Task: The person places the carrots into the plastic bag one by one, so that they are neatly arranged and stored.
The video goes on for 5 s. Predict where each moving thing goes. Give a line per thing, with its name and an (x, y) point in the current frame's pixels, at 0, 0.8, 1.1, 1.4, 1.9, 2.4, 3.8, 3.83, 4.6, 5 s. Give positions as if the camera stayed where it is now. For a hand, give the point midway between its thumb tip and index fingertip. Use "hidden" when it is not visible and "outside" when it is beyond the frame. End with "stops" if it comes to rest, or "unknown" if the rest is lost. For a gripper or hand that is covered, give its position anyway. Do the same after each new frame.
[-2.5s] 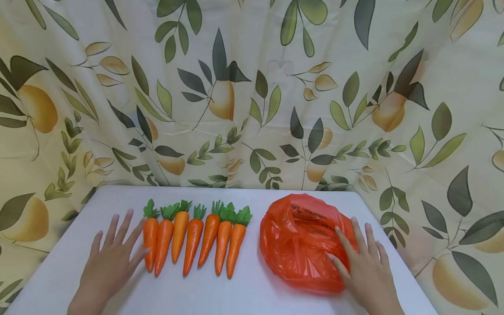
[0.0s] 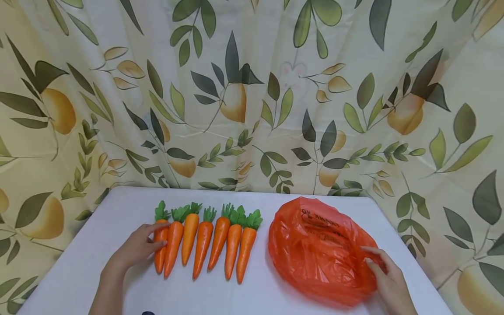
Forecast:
orange toy carrot: (161, 242) (159, 242) (166, 236) (181, 228) (211, 220) (255, 220) (323, 245) (323, 246) (334, 259) (337, 262)
left hand: (178, 235) (175, 231) (182, 224) (198, 221) (227, 212) (270, 210) (340, 234) (341, 234) (351, 249) (353, 257)

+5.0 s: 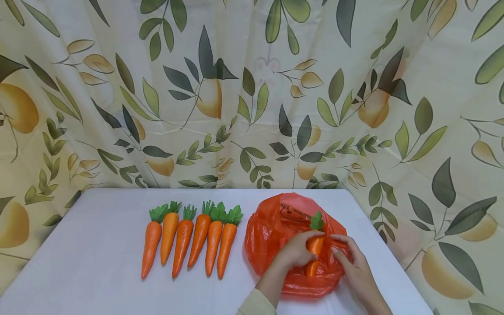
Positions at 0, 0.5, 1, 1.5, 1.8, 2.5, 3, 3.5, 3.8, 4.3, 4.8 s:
left hand: (329, 246) (329, 246) (329, 247) (325, 240) (321, 233) (282, 215) (247, 211) (205, 214) (185, 214) (159, 216) (156, 228)

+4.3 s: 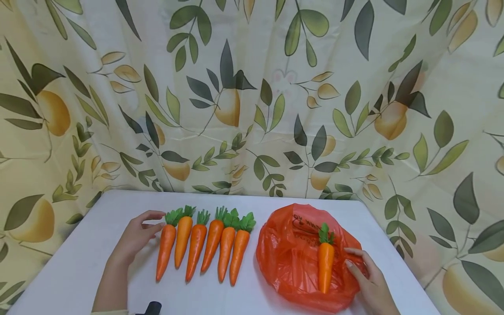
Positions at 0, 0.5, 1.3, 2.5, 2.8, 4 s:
orange toy carrot with broad leaves: (166, 249) (166, 249) (167, 247) (174, 238) (184, 233) (246, 225)
left hand: (174, 219) (171, 230) (182, 239) (188, 229) (197, 224) (258, 214)

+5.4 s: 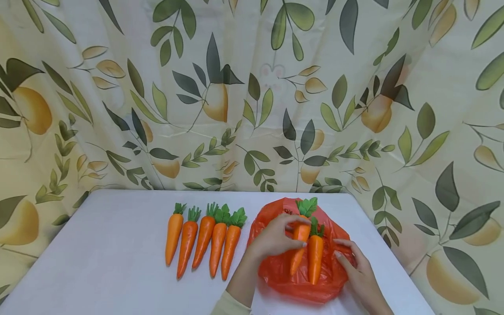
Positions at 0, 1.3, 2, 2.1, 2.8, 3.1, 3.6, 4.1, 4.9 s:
orange toy carrot with broad leaves: (299, 244) (310, 256) (308, 257) (308, 257) stops
left hand: (318, 234) (323, 246) (320, 249) (320, 249) (316, 245) (306, 238) (299, 236) (293, 236) (248, 227)

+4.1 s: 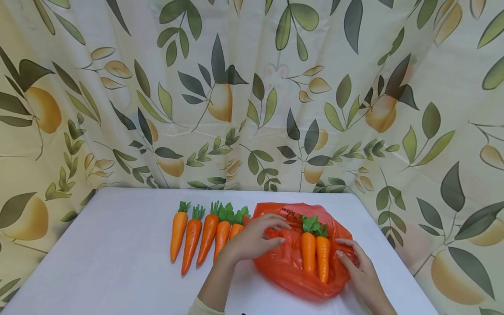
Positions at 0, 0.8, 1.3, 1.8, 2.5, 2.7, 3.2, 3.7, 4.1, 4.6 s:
yellow-orange toy carrot: (178, 234) (178, 234) (178, 234) (178, 234) (178, 234) (177, 236) (175, 235) (174, 232) (185, 225) (196, 221)
left hand: (297, 234) (252, 225) (211, 220) (189, 222) (194, 225) (195, 227) (193, 229) (191, 227) (202, 221) (212, 216)

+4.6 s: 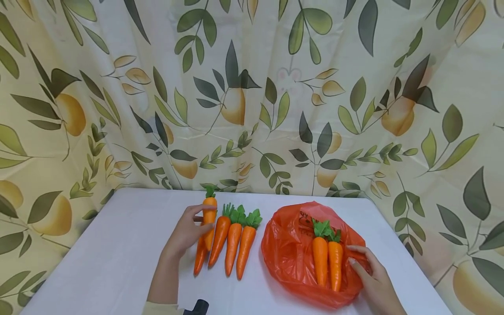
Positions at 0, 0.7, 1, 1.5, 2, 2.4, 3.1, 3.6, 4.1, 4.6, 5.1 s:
yellow-orange toy carrot: (209, 220) (230, 219) (239, 217) (251, 215) (265, 217) (276, 218) (294, 225) (304, 233) (316, 243) (313, 249) (307, 251)
left hand: (224, 217) (246, 216) (254, 215) (267, 213) (281, 214) (292, 216) (307, 224) (319, 232) (330, 244) (328, 248) (322, 253)

